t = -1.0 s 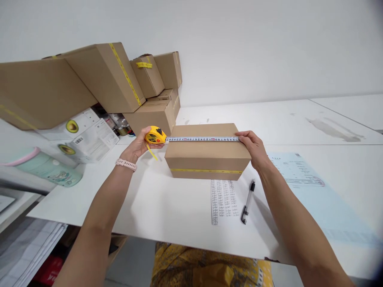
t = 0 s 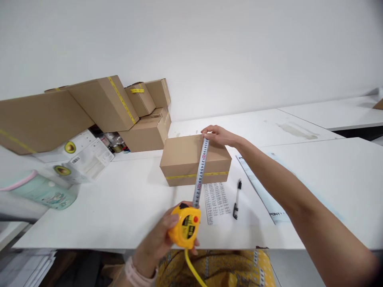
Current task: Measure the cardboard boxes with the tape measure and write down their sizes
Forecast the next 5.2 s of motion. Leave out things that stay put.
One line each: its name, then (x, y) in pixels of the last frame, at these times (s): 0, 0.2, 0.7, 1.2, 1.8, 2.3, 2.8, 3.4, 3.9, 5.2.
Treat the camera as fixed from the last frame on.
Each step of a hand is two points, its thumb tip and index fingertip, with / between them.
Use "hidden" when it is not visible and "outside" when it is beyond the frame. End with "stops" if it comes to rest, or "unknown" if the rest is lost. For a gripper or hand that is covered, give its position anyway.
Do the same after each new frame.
yellow tape measure: (185, 226) (196, 205) (201, 193) (200, 197) (154, 181) (181, 185) (201, 199) (209, 202) (211, 199) (194, 229)
cardboard box with yellow tape stripe: (195, 159) (195, 159) (195, 159) (195, 159) (193, 156) (194, 146) (193, 143) (193, 142) (193, 142) (192, 155)
left hand: (177, 213)/(190, 204) (190, 195)/(201, 195) (194, 179)/(204, 184) (195, 187)/(203, 186) (155, 177)/(155, 170) (182, 183)/(181, 169) (205, 197)/(203, 187) (214, 198)/(211, 189) (219, 200)/(213, 188) (200, 238)/(192, 210)
right hand: (204, 135)/(205, 137) (195, 129)/(195, 131) (196, 134)/(194, 135) (197, 127)/(196, 131) (224, 154)/(222, 144) (211, 119)/(217, 129) (208, 115)/(212, 125) (198, 117)/(209, 126) (199, 117)/(209, 126) (212, 143)/(213, 147)

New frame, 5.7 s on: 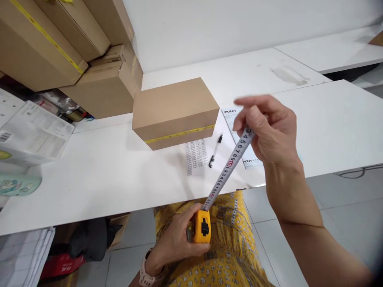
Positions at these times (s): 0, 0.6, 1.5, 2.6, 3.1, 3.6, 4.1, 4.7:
yellow tape measure: (202, 226) (185, 204) (153, 103) stops
black and clear pen: (215, 151) (215, 151) (255, 144) (233, 172) stops
left hand: (206, 247)/(202, 205) (190, 214)/(170, 186) (188, 162)/(194, 150) (199, 171)/(203, 158) (198, 171)/(203, 159) stops
right hand: (254, 104)/(237, 104) (228, 161)/(220, 153) (246, 144)/(245, 136) (205, 166)/(209, 170) (204, 166)/(212, 172) stops

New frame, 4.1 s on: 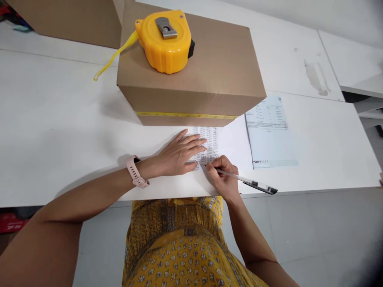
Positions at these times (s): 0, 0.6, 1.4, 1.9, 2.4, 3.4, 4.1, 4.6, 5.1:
black and clear pen: (242, 179) (243, 180) (245, 180) (243, 179) (254, 171) (253, 172) (253, 170) (255, 173) (256, 172)
right hand: (208, 164)/(214, 172) (208, 163)/(215, 170) (209, 163)/(216, 170) (213, 162)/(217, 161) (211, 159)/(218, 166) stops

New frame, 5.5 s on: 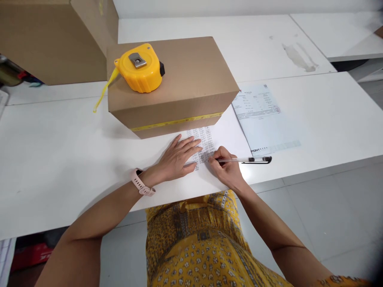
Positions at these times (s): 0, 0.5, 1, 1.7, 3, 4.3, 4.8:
yellow tape measure: (140, 69) (140, 69) (140, 69) (140, 69) (195, 102) (75, 81) (110, 121)
black and clear pen: (242, 160) (243, 161) (245, 153) (251, 159) stops
right hand: (210, 159)/(217, 163) (211, 158)/(218, 163) (242, 136)/(231, 131) (240, 138)/(230, 128) (292, 41)/(230, 118) (216, 56)/(215, 80) outside/(232, 27)

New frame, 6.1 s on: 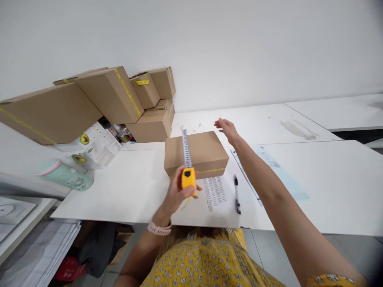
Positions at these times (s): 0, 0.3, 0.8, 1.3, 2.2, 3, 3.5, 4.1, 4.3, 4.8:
yellow tape measure: (189, 181) (156, 180) (156, 168) (188, 179) (201, 188) (193, 200) (200, 223) (200, 213) (177, 169) (178, 157)
cardboard box with yellow tape stripe: (196, 155) (196, 155) (195, 156) (193, 145) (192, 144) (192, 152) (194, 162) stops
black and clear pen: (237, 195) (237, 195) (237, 195) (237, 195) (237, 195) (237, 195) (237, 195) (237, 195) (236, 190) (255, 201)
left hand: (200, 183)/(195, 168) (165, 185)/(155, 169) (162, 171)/(157, 158) (191, 184)/(187, 167) (207, 189)/(203, 178) (200, 213)/(194, 185) (206, 243)/(207, 207) (205, 229)/(199, 195) (187, 184)/(175, 159) (192, 186)/(192, 174)
right hand: (215, 118)/(213, 125) (230, 144)/(227, 148) (225, 146)/(225, 135) (212, 124)/(210, 127) (208, 128)/(198, 124) (203, 140)/(205, 134) (258, 165)/(247, 151) (229, 202)/(224, 196) (235, 187)/(239, 184) (248, 193)/(242, 187)

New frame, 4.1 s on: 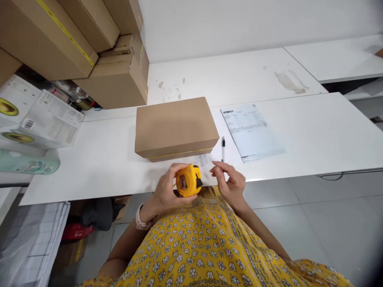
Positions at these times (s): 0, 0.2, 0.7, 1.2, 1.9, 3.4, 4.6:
yellow tape measure: (189, 181) (157, 140) (158, 125) stops
black and clear pen: (223, 149) (223, 153) (241, 161) (225, 174) (233, 163) (231, 168) (231, 168)
left hand: (194, 195)/(186, 165) (170, 155)/(149, 128) (177, 156)/(175, 144) (200, 182)/(206, 170) (200, 180)/(205, 171) (201, 182)/(206, 172) (205, 188)/(206, 171)
right hand: (217, 167)/(213, 162) (222, 150)/(225, 147) (236, 154)/(229, 149) (217, 166)/(211, 164) (209, 164)/(212, 165) (209, 165)/(214, 168) (209, 164)/(215, 168)

